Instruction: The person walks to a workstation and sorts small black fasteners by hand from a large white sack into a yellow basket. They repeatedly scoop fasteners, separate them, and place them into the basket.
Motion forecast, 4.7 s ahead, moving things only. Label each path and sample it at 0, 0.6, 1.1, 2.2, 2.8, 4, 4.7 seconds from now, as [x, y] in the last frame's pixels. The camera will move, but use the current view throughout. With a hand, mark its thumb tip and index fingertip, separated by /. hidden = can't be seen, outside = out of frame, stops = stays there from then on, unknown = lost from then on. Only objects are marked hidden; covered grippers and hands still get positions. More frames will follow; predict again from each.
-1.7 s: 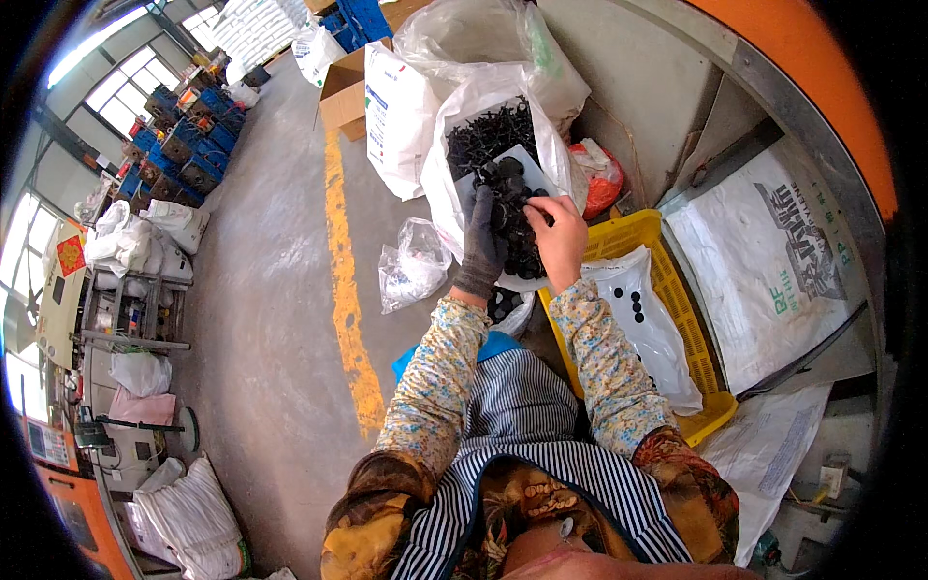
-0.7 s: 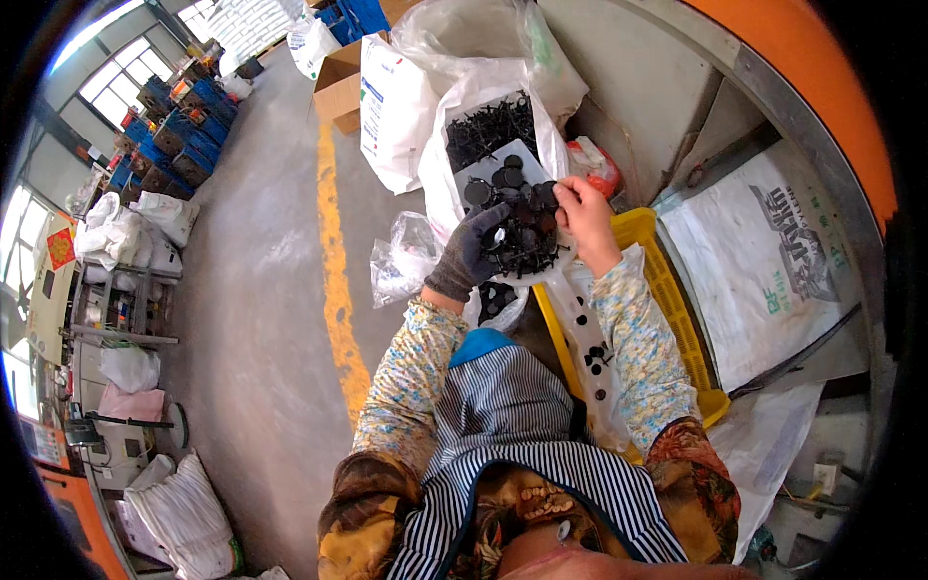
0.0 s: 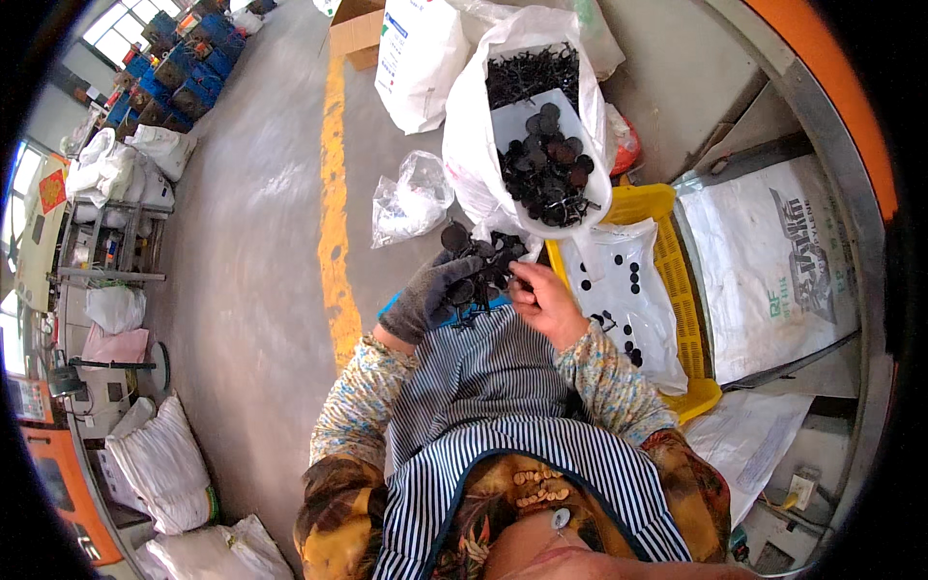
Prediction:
bunch of black plastic sprues and discs: [480, 267] [456, 279] [447, 276] [434, 265] [441, 267] [447, 353] [461, 345]
left hand: [471, 274]/[481, 252] [455, 268]/[471, 258] [456, 304]/[450, 262] [425, 256]/[440, 236] [425, 255]/[447, 242] [459, 329]/[482, 319] [467, 342]/[479, 319]
right hand: [513, 260]/[514, 268] [524, 250]/[525, 248] [485, 334]/[479, 325] [466, 301]/[468, 286] [486, 267]/[489, 243] [490, 322]/[463, 319] [504, 258]/[504, 245]

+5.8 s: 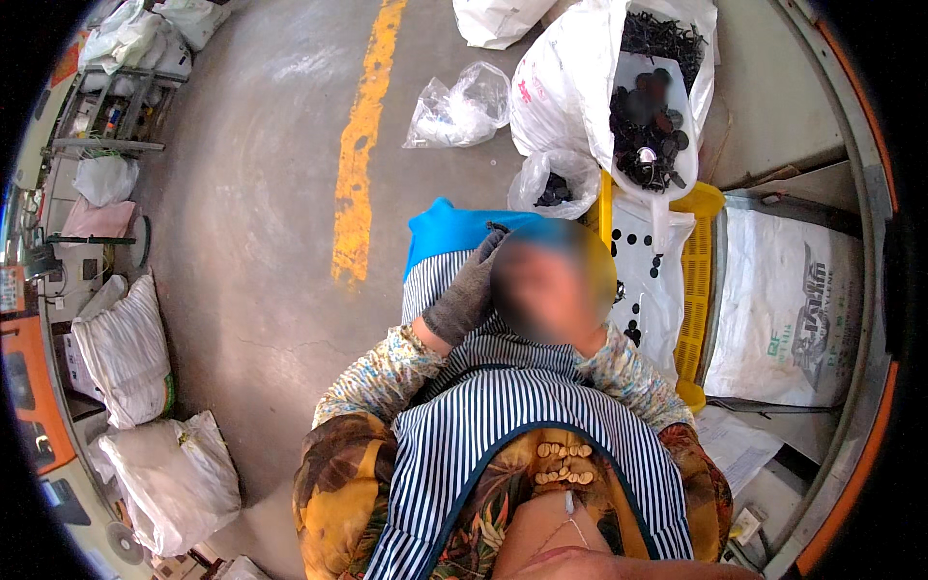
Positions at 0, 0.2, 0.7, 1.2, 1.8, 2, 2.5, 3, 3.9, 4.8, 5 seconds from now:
bunch of black plastic sprues and discs: [503, 268] [504, 267] [493, 228] [505, 237] [495, 254] [479, 268] [493, 286] [479, 271] [541, 230] [663, 81] [666, 11]
left hand: [519, 281]/[536, 245] [516, 269]/[524, 234] [476, 214]/[508, 203] [496, 233]/[520, 220] [458, 230]/[495, 226] [445, 243]/[476, 235] [466, 264]/[498, 250] [446, 246]/[476, 238] [498, 222]/[530, 193] [637, 46]/[663, 50] [680, 19]/[672, 6]
right hand: [521, 281]/[515, 269] [551, 241]/[538, 227] [551, 233]/[557, 193] [544, 222]/[537, 193] [542, 279]/[543, 258] [554, 274]/[550, 252] [534, 281]/[529, 270] [578, 215]/[578, 204] [609, 232]/[583, 197] [661, 216]/[674, 200] [654, 228]/[660, 214]

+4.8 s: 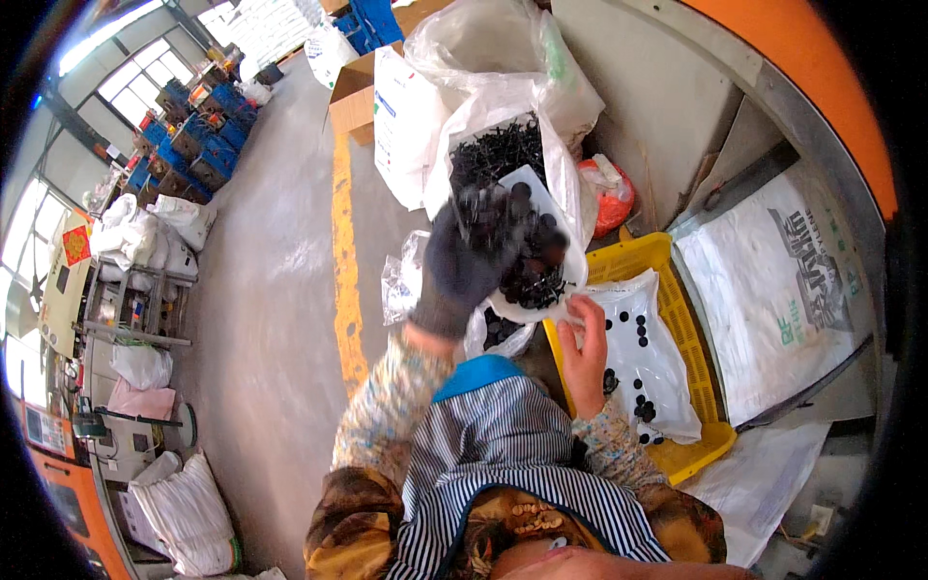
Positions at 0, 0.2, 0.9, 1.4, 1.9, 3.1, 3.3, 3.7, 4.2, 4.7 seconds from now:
bunch of black plastic sprues and discs: [486, 217] [487, 125] hidden hidden hidden hidden hidden hidden hidden hidden
left hand: [450, 204]/[472, 190] [498, 125]/[492, 112] [507, 165]/[515, 138] [494, 156]/[503, 138] [498, 260]/[507, 248] [513, 299]/[532, 240] [527, 292]/[535, 241] [530, 283]/[540, 238] [533, 293]/[534, 237] [529, 256]/[522, 227]
right hand: [558, 324]/[569, 300] [561, 335]/[567, 318] [545, 302]/[544, 272] [538, 279]/[539, 266] [550, 261]/[554, 245] [540, 251]/[537, 228] [546, 263]/[543, 234] [555, 297]/[551, 249] [550, 267]/[545, 241] [568, 259]/[571, 237]

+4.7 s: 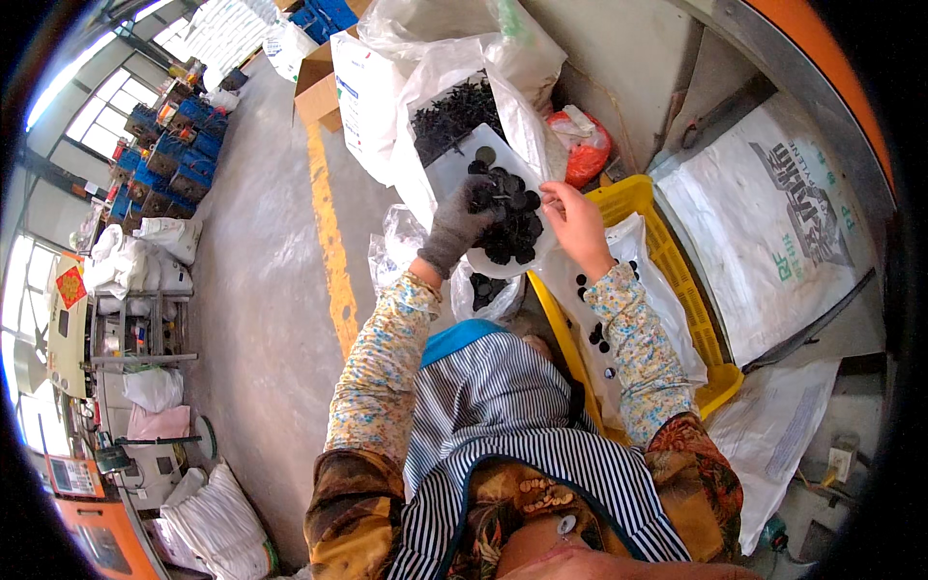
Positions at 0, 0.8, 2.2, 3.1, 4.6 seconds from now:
bunch of black plastic sprues and discs: [484, 196] [468, 176] [429, 201] [402, 359] [403, 368]
left hand: [501, 211]/[492, 184] [494, 193]/[492, 171] [424, 201]/[439, 183] [392, 356]/[410, 345] [405, 369]/[402, 350]
right hand: [542, 209]/[542, 187] [486, 181]/[485, 174] [516, 207]/[515, 194] [449, 366]/[423, 358] [468, 367]/[468, 358]

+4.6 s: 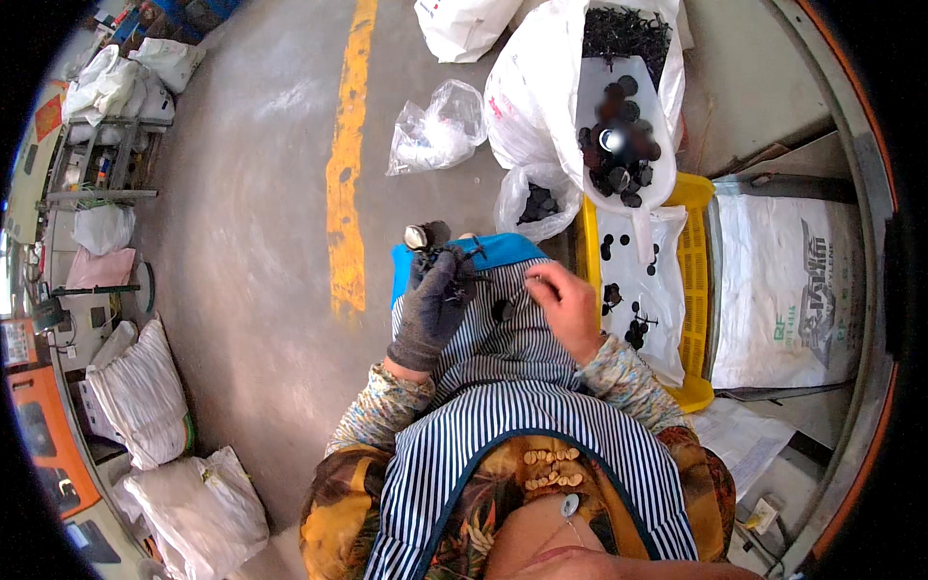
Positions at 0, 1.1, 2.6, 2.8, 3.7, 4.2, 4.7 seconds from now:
bunch of black plastic sprues and discs: [445, 262] [485, 313] [474, 266] [470, 268] [460, 267] [508, 280] [514, 289]
left hand: [450, 265]/[450, 241] [487, 324]/[500, 278] [435, 253]/[469, 222] [431, 264]/[461, 225] [436, 264]/[461, 239] [480, 282]/[506, 246] [481, 264]/[517, 248]
right hand: [527, 287]/[529, 278] [514, 282]/[486, 274] [499, 324]/[501, 294] [492, 312]/[489, 287] [550, 230]/[523, 232] [570, 251]/[525, 251] [604, 245]/[554, 230]

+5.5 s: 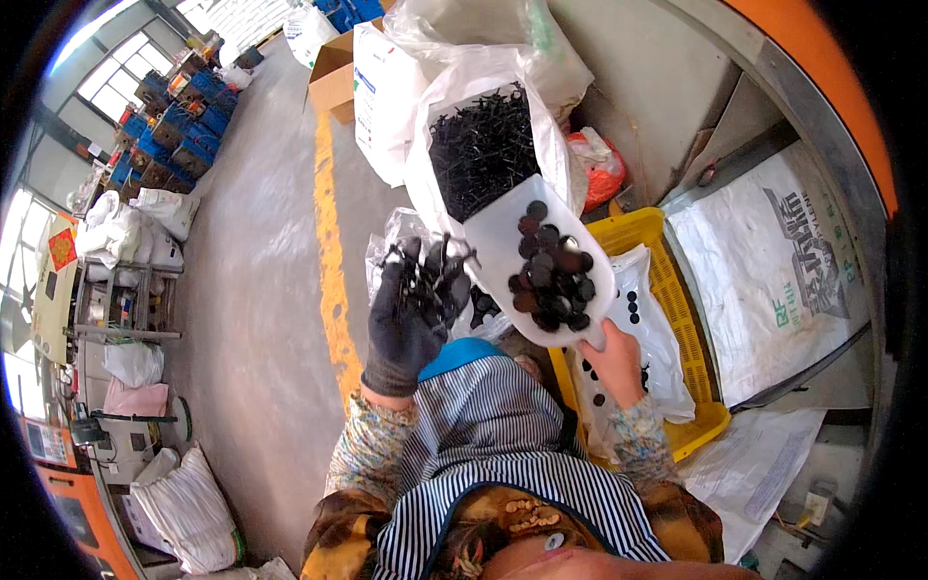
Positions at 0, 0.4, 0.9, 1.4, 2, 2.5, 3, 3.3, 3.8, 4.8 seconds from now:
translucent white plastic scoop: [542, 262] [609, 323] [606, 318] [602, 312] [621, 308] [619, 311] [602, 329] [594, 335] [583, 337] [572, 346]
bunch of black plastic sprues and discs: [429, 278] [475, 126] hidden hidden hidden hidden hidden hidden hidden hidden
left hand: [391, 266]/[417, 238] [497, 145]/[496, 123] [507, 126]/[498, 95] [467, 225]/[480, 212] [557, 216]/[568, 182] [453, 138]/[461, 116] [468, 207]/[480, 176] [456, 183]/[454, 161] [552, 170]/[572, 144] [464, 214]/[468, 182]
right hand: [579, 343]/[596, 327] [632, 407]/[645, 386] [629, 407]/[644, 388] [628, 399]/[640, 383] [632, 400]/[647, 380] [633, 402]/[648, 379] [624, 411]/[637, 395] [616, 412]/[629, 395] [609, 417]/[621, 398] [607, 409]/[621, 395]

